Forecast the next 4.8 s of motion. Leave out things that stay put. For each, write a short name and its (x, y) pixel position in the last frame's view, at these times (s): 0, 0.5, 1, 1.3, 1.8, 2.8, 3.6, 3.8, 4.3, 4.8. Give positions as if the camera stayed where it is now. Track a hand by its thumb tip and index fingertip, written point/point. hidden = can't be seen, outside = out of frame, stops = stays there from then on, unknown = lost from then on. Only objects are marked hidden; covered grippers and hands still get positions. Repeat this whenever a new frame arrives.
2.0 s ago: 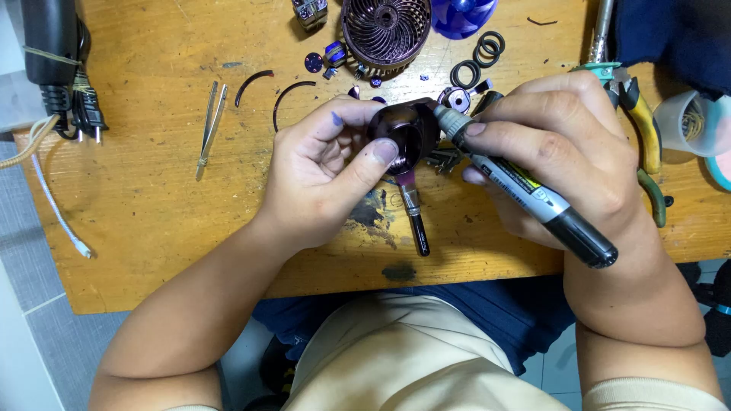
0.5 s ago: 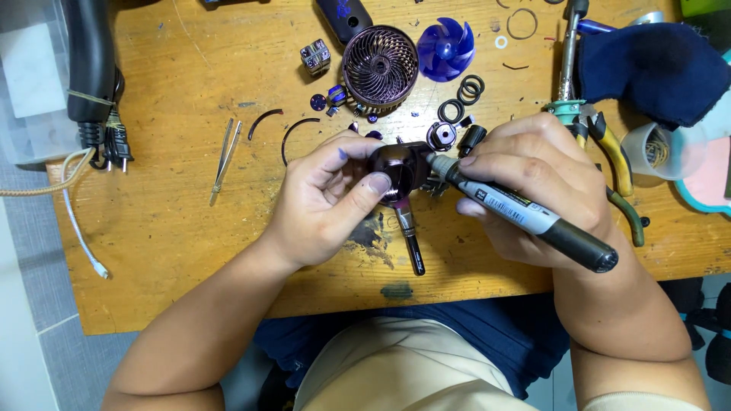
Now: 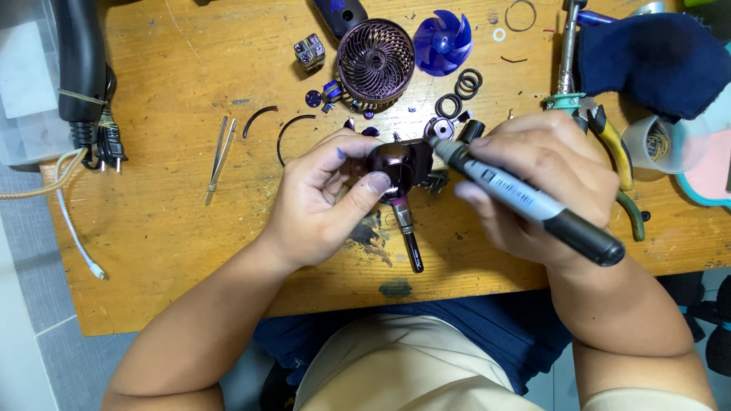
dark purple plastic fan housing: (401, 167) (400, 167) (395, 165) (394, 161) (390, 155) (385, 147) (387, 147) (385, 146) (387, 151) (385, 161)
black and grey marker pen: (525, 200) (543, 193) (504, 212) (504, 218) (504, 209) (511, 218) (513, 219) (499, 216) (541, 199) (559, 203)
left hand: (380, 181)/(383, 152) (380, 181)/(383, 154) (379, 177)/(378, 151) (376, 173)/(375, 147) (377, 171)/(374, 145) (365, 157)/(365, 134) (364, 157)/(366, 132) (364, 154)/(367, 134) (365, 159)/(365, 136) (347, 154)/(366, 139)
right hand: (458, 183)/(472, 152) (473, 177)/(490, 143) (448, 199)/(451, 163) (442, 205)/(447, 171) (443, 194)/(461, 159) (446, 209)/(456, 174) (445, 206)/(456, 171) (439, 203)/(447, 171) (468, 184)/(485, 149) (491, 195)/(503, 151)

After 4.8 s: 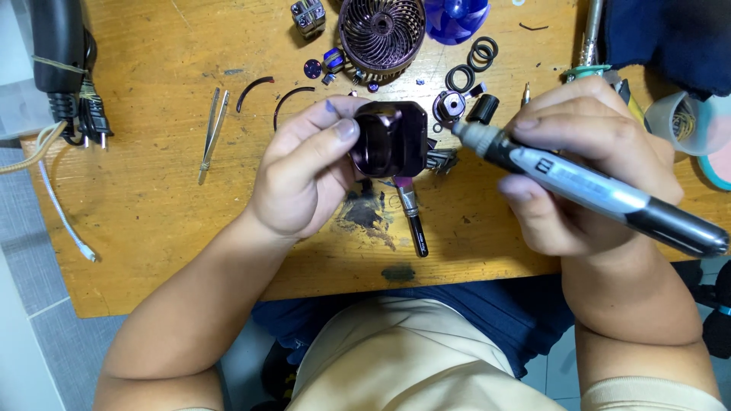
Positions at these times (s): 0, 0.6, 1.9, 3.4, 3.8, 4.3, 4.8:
dark purple plastic fan housing: (391, 139) (385, 126) (384, 142) (411, 145) (426, 136) (416, 141) (413, 151)
black and grey marker pen: (586, 188) (556, 185) (506, 155) (478, 150) (508, 136) (497, 141) (492, 147)
left hand: (350, 131)/(370, 115) (366, 133)/(361, 113) (360, 118)/(371, 121) (347, 122)/(394, 119) (404, 196)/(404, 99) (417, 201)/(408, 112) (414, 207)/(406, 117)
right hand: (509, 178)/(524, 129) (476, 172)/(494, 131) (459, 170)/(472, 131) (413, 195)/(457, 120) (455, 182)/(487, 92) (442, 193)/(474, 104) (438, 206)/(469, 113)

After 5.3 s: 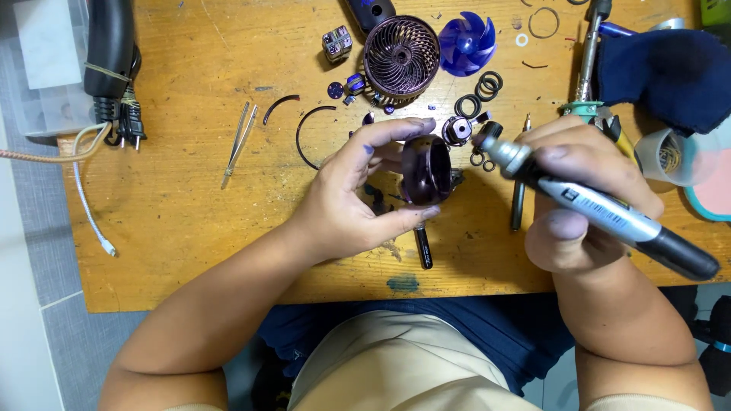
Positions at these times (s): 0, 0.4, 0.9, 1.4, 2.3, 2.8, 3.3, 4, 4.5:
dark purple plastic fan housing: (426, 169) (416, 148) (419, 145) (424, 148) (431, 191) (430, 187) (433, 186) (431, 181) (426, 172)
black and grey marker pen: (594, 208) (534, 236) (519, 233) (531, 234) (580, 208) (580, 212) (588, 199) (579, 206) (576, 205)
left hand: (434, 214)/(419, 129) (423, 196)/(409, 134) (426, 189)/(406, 134) (427, 193)/(408, 134) (414, 239)/(441, 158) (417, 233)/(434, 155) (424, 231)/(436, 149) (433, 216)/(427, 141) (423, 205)/(418, 129)
right hand: (565, 222)/(545, 158) (478, 239)/(487, 181) (469, 231)/(472, 183) (476, 234)/(478, 180) (529, 236)/(503, 189) (509, 228)/(504, 176) (512, 201)/(523, 153) (499, 196)/(518, 163) (495, 189)/(513, 171)

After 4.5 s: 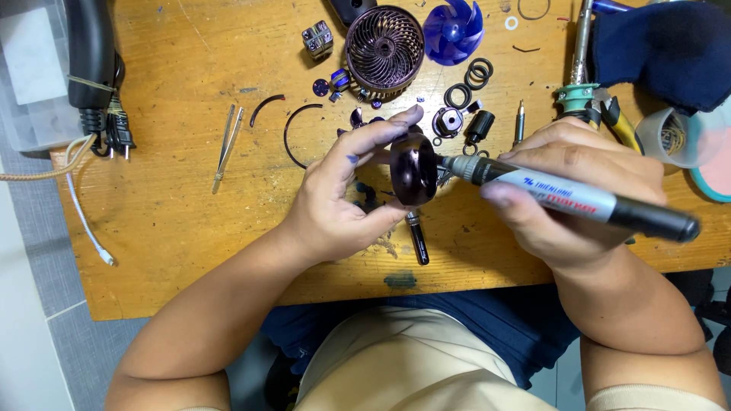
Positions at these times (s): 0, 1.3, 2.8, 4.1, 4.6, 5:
dark purple plastic fan housing: (413, 168) (407, 164) (412, 157) (413, 184) stops
black and grey marker pen: (568, 196) (573, 220) (590, 165) (556, 211) (520, 216) (518, 219)
left hand: (413, 201)/(402, 124) (408, 215)/(403, 129) (414, 186)/(393, 120) (415, 227)/(372, 148) (423, 214)/(376, 142) (426, 215)/(378, 143)
right hand: (483, 183)/(502, 163) (495, 230)/(503, 173) (557, 169)/(561, 106) (505, 222)/(499, 159) (462, 219)/(471, 164) (459, 222)/(469, 164)

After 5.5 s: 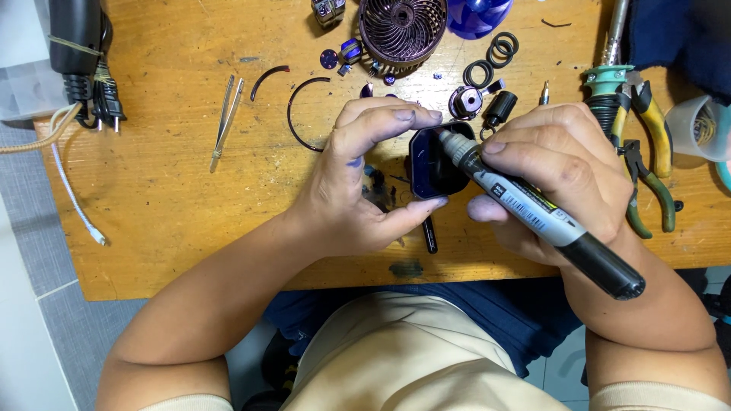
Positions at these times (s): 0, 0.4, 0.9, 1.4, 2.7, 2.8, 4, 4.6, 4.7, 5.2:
dark purple plastic fan housing: (440, 162) (445, 160) (447, 160) (449, 159) (449, 158) (448, 158) (448, 162) (447, 159) (445, 159) (427, 153)
black and grey marker pen: (538, 213) (525, 226) (532, 225) (552, 235) (571, 229) (569, 232) (550, 217) (549, 218) (588, 213) (580, 199)
left hand: (444, 195)/(405, 123) (441, 191)/(427, 120) (439, 188)/(425, 122) (440, 180)/(429, 126) (444, 187)/(421, 131) (441, 185)/(421, 126) (448, 193)/(426, 120) (445, 196)/(412, 109) (441, 198)/(410, 105) (426, 193)/(383, 65)
right hand: (476, 209)/(494, 152) (464, 222)/(473, 169) (468, 222)/(476, 169) (482, 237)/(471, 195) (483, 220)/(496, 170) (479, 230)/(489, 178) (481, 208)/(495, 154) (486, 207)/(504, 150) (511, 194)/(529, 141) (501, 189)/(513, 134)

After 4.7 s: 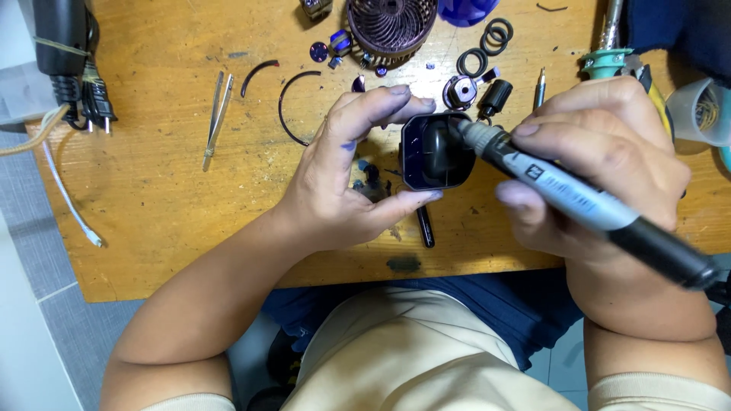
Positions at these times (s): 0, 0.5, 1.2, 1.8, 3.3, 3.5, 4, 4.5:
dark purple plastic fan housing: (437, 151) (418, 146) (406, 152) (412, 151) (422, 153) (422, 154) (420, 154) (425, 166)
black and grey marker pen: (583, 203) (574, 189) (572, 185) (554, 155) (524, 189) (522, 192) (518, 192) (534, 172)
left hand: (435, 191)/(399, 97) (419, 186)/(371, 57) (404, 183)/(375, 59) (403, 170)/(406, 102) (416, 179)/(424, 114) (417, 182)/(423, 115) (415, 179)/(424, 113) (425, 197)/(433, 127)
right hand: (503, 186)/(521, 130) (493, 181)/(505, 124) (493, 176)/(504, 124) (480, 165)/(487, 110) (450, 204)/(462, 148) (447, 207)/(459, 153) (446, 208)/(456, 156) (455, 201)/(464, 155)

